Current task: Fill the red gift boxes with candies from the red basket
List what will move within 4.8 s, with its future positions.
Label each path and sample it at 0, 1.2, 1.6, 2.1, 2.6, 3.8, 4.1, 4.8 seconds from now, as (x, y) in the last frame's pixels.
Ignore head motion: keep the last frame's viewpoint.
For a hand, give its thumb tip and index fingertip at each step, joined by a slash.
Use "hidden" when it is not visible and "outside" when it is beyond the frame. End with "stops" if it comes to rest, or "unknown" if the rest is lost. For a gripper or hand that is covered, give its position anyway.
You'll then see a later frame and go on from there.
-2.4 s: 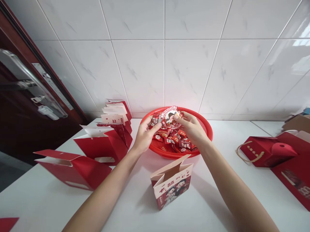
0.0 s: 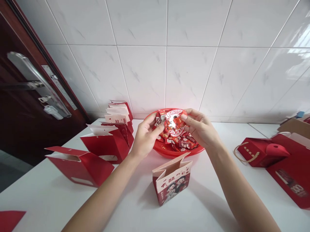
gift box with wedding couple print: (172, 181) (172, 181) (176, 185) (177, 195) (179, 193) (177, 193) (178, 179) (174, 177)
bunch of candies with round white packet: (171, 122) (194, 123) (189, 148) (183, 167) (184, 167) (171, 182) hidden hidden
left hand: (169, 121)/(168, 113) (171, 161)/(166, 168) (173, 165)/(169, 178) (165, 185)/(175, 177) (164, 183)/(170, 168) (161, 183)/(179, 161) (170, 165)/(175, 153) (159, 157)/(163, 156)
right hand: (181, 115)/(181, 116) (204, 118)/(202, 115) (200, 144)/(197, 136) (190, 165)/(186, 156) (182, 161)/(185, 158) (176, 173)/(175, 184) (194, 160)/(191, 154) (185, 158)/(191, 158)

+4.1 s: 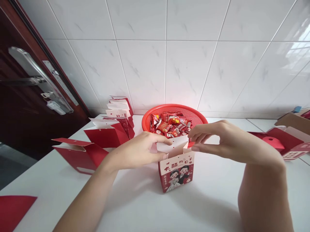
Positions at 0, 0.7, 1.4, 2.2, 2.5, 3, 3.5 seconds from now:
gift box with wedding couple print: (176, 168) (173, 168) (173, 170) (172, 172) (172, 174) (172, 174) (171, 175)
left hand: (169, 154)/(173, 144) (159, 147)/(163, 147) (161, 151)/(160, 152) (168, 151)/(161, 150) (168, 151)/(164, 149) (168, 151)/(166, 151) (165, 151)/(165, 153)
right hand: (190, 148)/(189, 144) (183, 149)/(189, 149) (180, 148)/(190, 152) (181, 146)/(185, 152) (183, 151)/(185, 155) (185, 158)/(183, 157) (189, 155)/(188, 162)

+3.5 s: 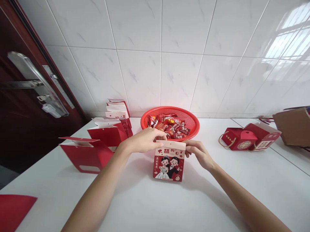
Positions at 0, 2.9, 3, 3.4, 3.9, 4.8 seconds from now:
gift box with wedding couple print: (169, 162) (271, 147) stops
red gift box with window: (85, 156) (116, 149) (136, 156) (157, 159) (164, 166) (165, 164)
right hand: (183, 146)/(183, 153) (127, 132)/(124, 132) (147, 130)/(146, 129) (172, 138)/(170, 139) (179, 128)/(178, 124) (179, 137)/(174, 129)

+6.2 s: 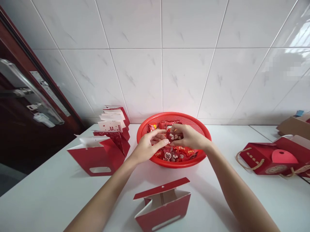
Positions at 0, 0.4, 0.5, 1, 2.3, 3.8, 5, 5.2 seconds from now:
bunch of red and orange wrapped candies: (172, 135) (167, 134) (165, 135) (161, 133) (163, 135) (147, 126) stops
left hand: (168, 140)/(168, 133) (164, 134)/(164, 135) (164, 134)/(164, 135) (159, 133)/(157, 129) (161, 135)/(158, 130) (145, 126)/(142, 125) stops
right hand: (170, 143)/(173, 136) (168, 136)/(166, 135) (169, 136)/(164, 135) (185, 154)/(182, 156) (174, 136)/(172, 135) (165, 144)/(169, 146) (178, 132)/(181, 128) (172, 125)/(176, 124)

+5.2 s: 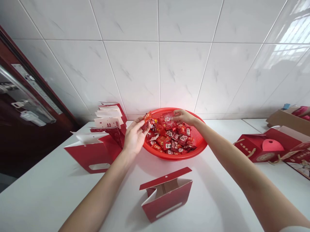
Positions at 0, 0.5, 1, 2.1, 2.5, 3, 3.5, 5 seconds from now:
bunch of red and orange wrapped candies: (148, 121) (149, 122) (149, 122) (159, 121) (157, 124) (157, 124) (158, 124) (159, 126)
left hand: (146, 121)/(143, 119) (147, 121)/(144, 119) (148, 121)/(145, 119) (157, 126)/(153, 120) (158, 125)/(154, 122) (155, 124)/(151, 121) (154, 124)/(150, 121) (157, 126)/(152, 121)
right hand: (170, 120)/(175, 119) (180, 114)/(181, 114) unknown

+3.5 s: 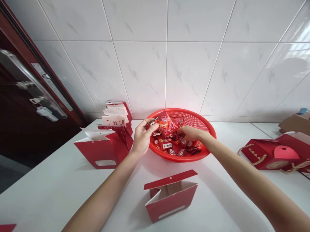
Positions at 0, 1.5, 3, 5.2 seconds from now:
red gift box with window: (171, 198) (171, 198) (171, 198) (171, 204)
bunch of red and orange wrapped candies: (163, 124) (164, 126) (183, 179) (155, 191)
right hand: (187, 138)/(178, 137) (171, 127)/(175, 126) (196, 187)/(196, 166) (174, 203)/(176, 192)

